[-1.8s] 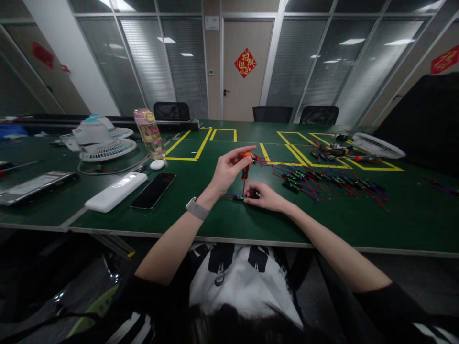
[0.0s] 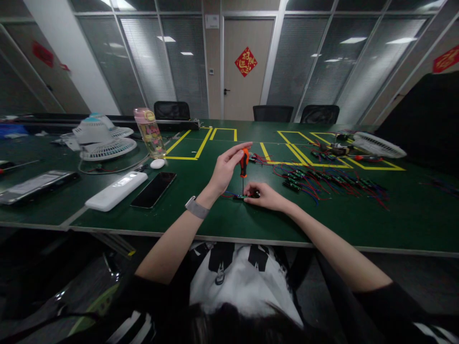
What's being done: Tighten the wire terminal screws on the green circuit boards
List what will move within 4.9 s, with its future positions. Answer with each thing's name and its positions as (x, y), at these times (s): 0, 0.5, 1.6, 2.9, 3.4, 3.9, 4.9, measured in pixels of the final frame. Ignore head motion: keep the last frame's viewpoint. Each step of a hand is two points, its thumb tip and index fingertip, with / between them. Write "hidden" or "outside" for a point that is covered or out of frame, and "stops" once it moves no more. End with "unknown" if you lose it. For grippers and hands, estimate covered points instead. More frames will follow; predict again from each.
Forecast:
left hand: (245, 152)/(252, 145) (247, 154)/(253, 143) (245, 153)/(254, 143) (252, 158)/(254, 147) (248, 154)/(255, 145) stops

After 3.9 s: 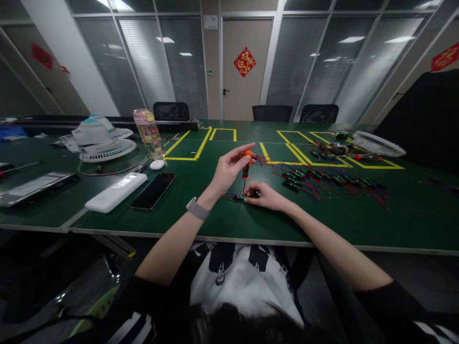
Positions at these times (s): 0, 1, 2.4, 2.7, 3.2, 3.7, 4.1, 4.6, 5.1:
left hand: (250, 157)/(255, 145) (248, 157)/(253, 144) (242, 153)/(251, 142) (249, 157)/(249, 148) (243, 151)/(248, 145) stops

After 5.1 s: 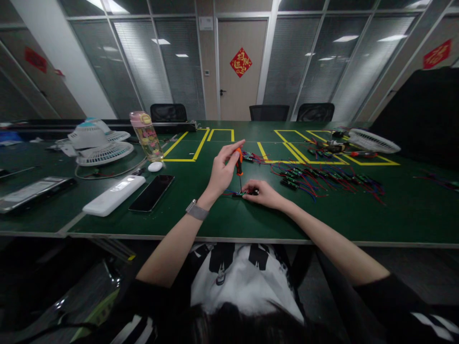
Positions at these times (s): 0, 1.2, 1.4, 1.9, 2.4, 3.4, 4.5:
orange and black screwdriver: (240, 169) (241, 169) (240, 168) (239, 169) (240, 168) (236, 167) (236, 180)
left hand: (240, 153)/(246, 143) (242, 154)/(246, 143) (239, 152)/(247, 143) (243, 155)/(245, 143) (240, 152)/(244, 142) (231, 148)/(237, 144) (237, 160)/(247, 151)

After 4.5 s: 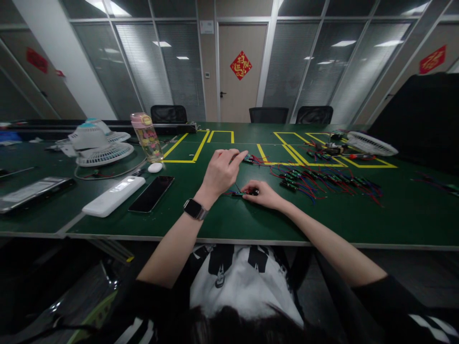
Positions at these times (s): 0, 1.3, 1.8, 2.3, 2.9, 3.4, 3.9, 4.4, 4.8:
orange and black screwdriver: (236, 182) (242, 171) (243, 170) (243, 170) stops
left hand: (237, 161)/(247, 153) (246, 159)/(250, 145) (250, 167)/(251, 154) (243, 161)/(251, 149) (239, 154)/(244, 148) (238, 154)/(244, 143) (240, 155)/(241, 146) (238, 154)/(243, 144) (239, 154)/(246, 143)

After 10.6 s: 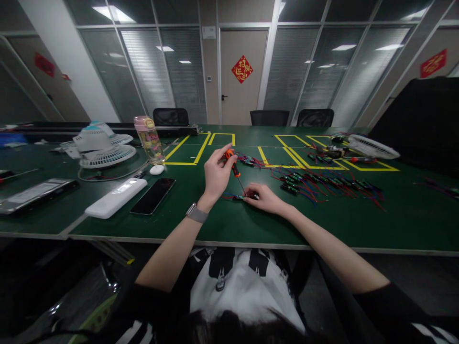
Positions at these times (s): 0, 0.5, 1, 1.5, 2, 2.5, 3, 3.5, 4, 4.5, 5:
left hand: (236, 156)/(234, 144) (238, 158)/(237, 147) (242, 161)/(245, 149) (245, 161)/(251, 153) (244, 162)/(248, 150) (246, 163)/(251, 152) (247, 164)/(246, 156) (246, 162)/(249, 153) (239, 157)/(244, 152) (242, 158)/(241, 155) (241, 159)/(238, 154)

